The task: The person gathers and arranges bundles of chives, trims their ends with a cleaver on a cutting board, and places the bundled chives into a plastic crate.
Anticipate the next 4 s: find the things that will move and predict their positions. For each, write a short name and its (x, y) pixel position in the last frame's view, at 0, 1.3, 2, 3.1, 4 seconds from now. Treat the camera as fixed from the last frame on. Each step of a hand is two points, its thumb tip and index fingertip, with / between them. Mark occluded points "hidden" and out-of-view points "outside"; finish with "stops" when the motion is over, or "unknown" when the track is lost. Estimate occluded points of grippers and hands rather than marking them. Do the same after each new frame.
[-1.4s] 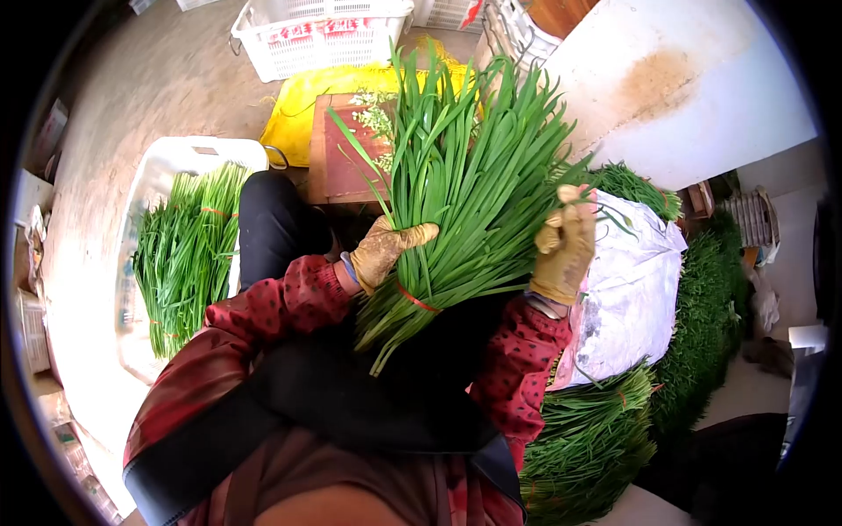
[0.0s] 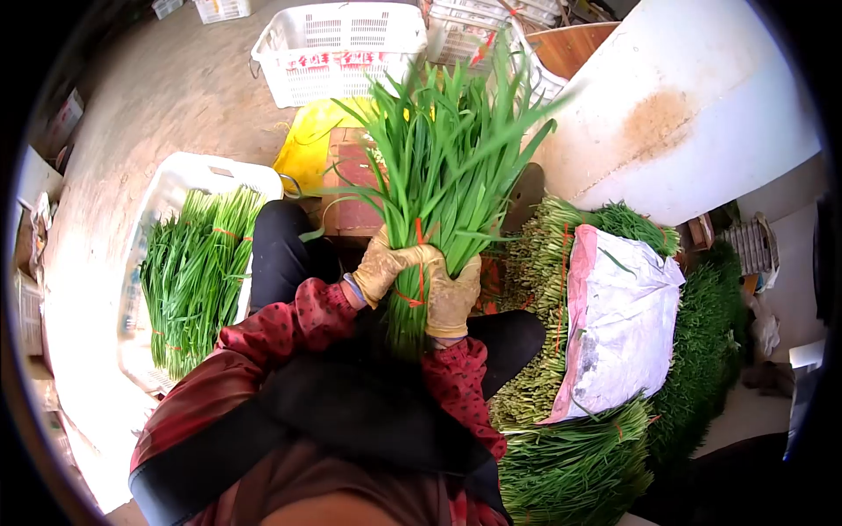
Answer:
bundle of green chives with red band: (432, 204) (419, 228) (439, 227) (399, 192) (393, 219)
left hand: (426, 255)/(421, 219) (409, 248)/(411, 223) (434, 267)/(432, 232) (404, 247)/(406, 213) (388, 251)/(393, 226)
right hand: (432, 250)/(458, 236) (454, 266)/(463, 251) (451, 224)/(454, 222) (405, 261)/(438, 234) (422, 234)/(444, 215)

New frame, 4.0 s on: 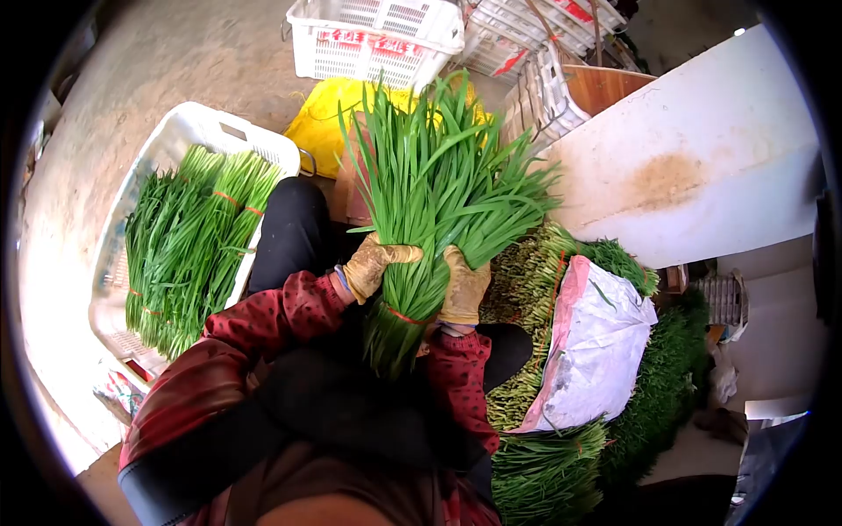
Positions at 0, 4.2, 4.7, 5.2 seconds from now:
bundle of green chives with red band: (424, 224) hidden hidden (459, 188)
right hand: (448, 243)/(469, 228) (520, 258)/(523, 239) (598, 273)/(588, 257) (434, 416)/(411, 392)

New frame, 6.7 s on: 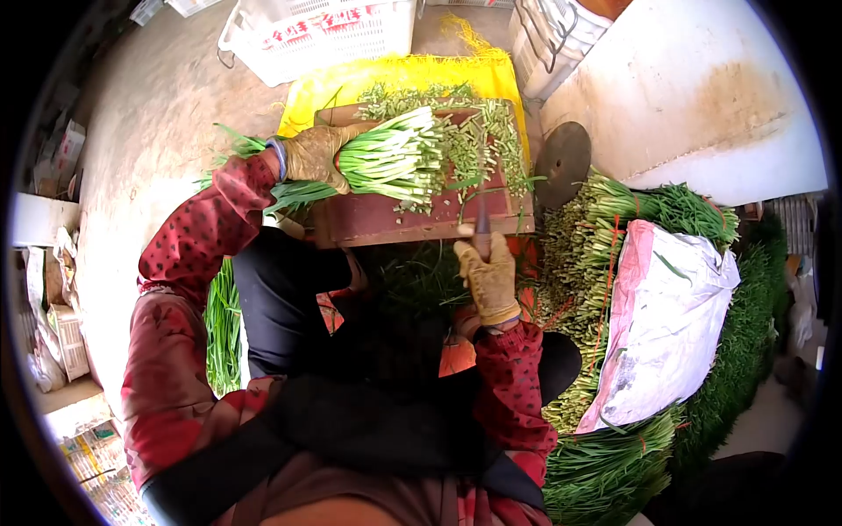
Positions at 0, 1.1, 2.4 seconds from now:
metal cleaver: (482, 191) (445, 177) (433, 139)
left hand: (343, 187)/(381, 125) (407, 196)/(416, 130) (414, 196)/(413, 164)
right hand: (461, 248)/(463, 233) (433, 245)/(452, 227) (432, 211)/(442, 206)

